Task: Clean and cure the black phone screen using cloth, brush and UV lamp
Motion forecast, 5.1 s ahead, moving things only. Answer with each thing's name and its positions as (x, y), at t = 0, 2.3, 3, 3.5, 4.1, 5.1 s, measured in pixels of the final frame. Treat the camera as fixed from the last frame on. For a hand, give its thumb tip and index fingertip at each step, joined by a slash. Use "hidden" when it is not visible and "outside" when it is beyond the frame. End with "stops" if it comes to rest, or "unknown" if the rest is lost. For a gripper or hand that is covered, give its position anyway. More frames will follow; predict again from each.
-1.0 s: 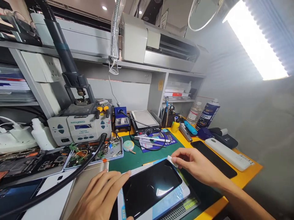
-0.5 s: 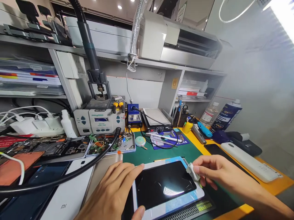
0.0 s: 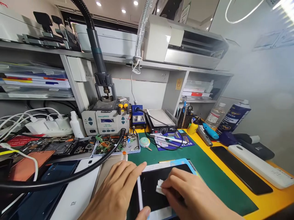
black smartphone: (163, 186) (165, 179) stops
small white cleaning cloth: (161, 186) (153, 151) stops
left hand: (136, 199)/(147, 167) (106, 160)/(114, 159) (124, 140)/(118, 144) (124, 140)/(117, 141) (125, 138)/(118, 141) (122, 137)/(118, 142)
right hand: (165, 188)/(163, 195) (185, 131)/(199, 146) (184, 140)/(195, 153) (187, 140)/(197, 155) (183, 141)/(196, 153) (181, 140)/(194, 151)

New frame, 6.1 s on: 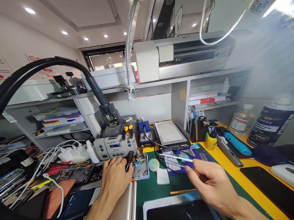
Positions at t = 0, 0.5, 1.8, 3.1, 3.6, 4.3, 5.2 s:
black smartphone: (178, 213) (178, 213) (178, 213) outside (175, 214) (172, 196) (172, 201)
left hand: (130, 163)/(127, 168) (130, 163)/(127, 168) (129, 166)/(129, 159) (128, 169)/(143, 174) (126, 167)/(139, 170) (122, 168)/(138, 168) (151, 185)/(152, 184)
right hand: (188, 167)/(206, 183) (188, 168)/(207, 185) (183, 161)/(194, 177) (189, 161)/(194, 169) (193, 155)/(197, 163) (197, 150)/(200, 157) (195, 153)/(202, 163)

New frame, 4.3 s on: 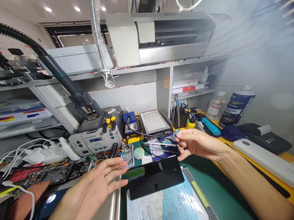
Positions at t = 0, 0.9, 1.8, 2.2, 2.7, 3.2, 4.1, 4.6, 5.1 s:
black smartphone: (155, 178) (154, 183) (153, 171) (154, 177) (138, 210) (122, 169) (124, 180) (119, 184) (117, 190)
left hand: (101, 161)/(120, 159) (133, 173)/(134, 171) (144, 129)/(143, 122) (104, 129)/(108, 127) (114, 161)/(142, 158) (113, 139)/(132, 140) (122, 151)/(138, 154) (114, 157)/(132, 159) (113, 156)/(133, 160)
right hand: (176, 135)/(179, 141) (174, 138)/(181, 145) (164, 170)/(150, 160) (164, 179)/(150, 164) (154, 202)/(138, 189) (180, 134)/(193, 145) (174, 130)/(186, 140) (174, 134)/(173, 137) (169, 147)/(173, 148)

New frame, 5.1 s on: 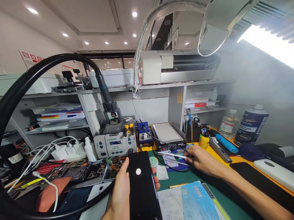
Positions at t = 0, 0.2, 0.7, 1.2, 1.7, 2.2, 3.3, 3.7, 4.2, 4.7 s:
black smartphone: (143, 186) (143, 189) (141, 188) (143, 190) (144, 192) (143, 194) (144, 197) (144, 198) (143, 198) (142, 196)
white and gray toothbrush: (177, 155) (179, 146) (183, 148) (165, 204) (158, 177) (164, 154) (164, 156) (164, 156) (166, 171) (169, 151)
right hand: (185, 157)/(188, 159) (188, 148)/(187, 148) (189, 149)/(188, 158) (180, 192)/(178, 190) (170, 173)/(168, 176) (175, 157)/(173, 155) (176, 159)/(174, 158) (175, 159)/(174, 158) (182, 165)/(180, 167) (183, 155)/(180, 152)

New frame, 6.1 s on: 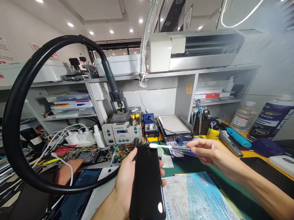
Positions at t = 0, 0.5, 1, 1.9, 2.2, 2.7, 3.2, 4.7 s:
white and gray toothbrush: (175, 147) (175, 150) (175, 149) (178, 143) (179, 142) (176, 160) (187, 191) (180, 139)
right hand: (190, 148)/(187, 147) (190, 149)/(188, 149) (191, 149)/(189, 148) (193, 146)/(190, 144) (193, 146)/(191, 144) (191, 155)/(189, 154) (196, 172)/(192, 173) (191, 140)/(190, 141)

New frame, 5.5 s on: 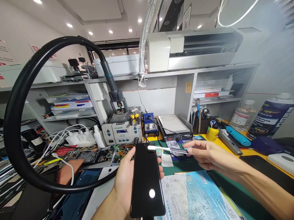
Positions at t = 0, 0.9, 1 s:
white and gray toothbrush: (172, 150) (173, 156) (172, 159)
right hand: (186, 148)/(186, 149) (186, 148)/(193, 161) (186, 152)/(193, 163)

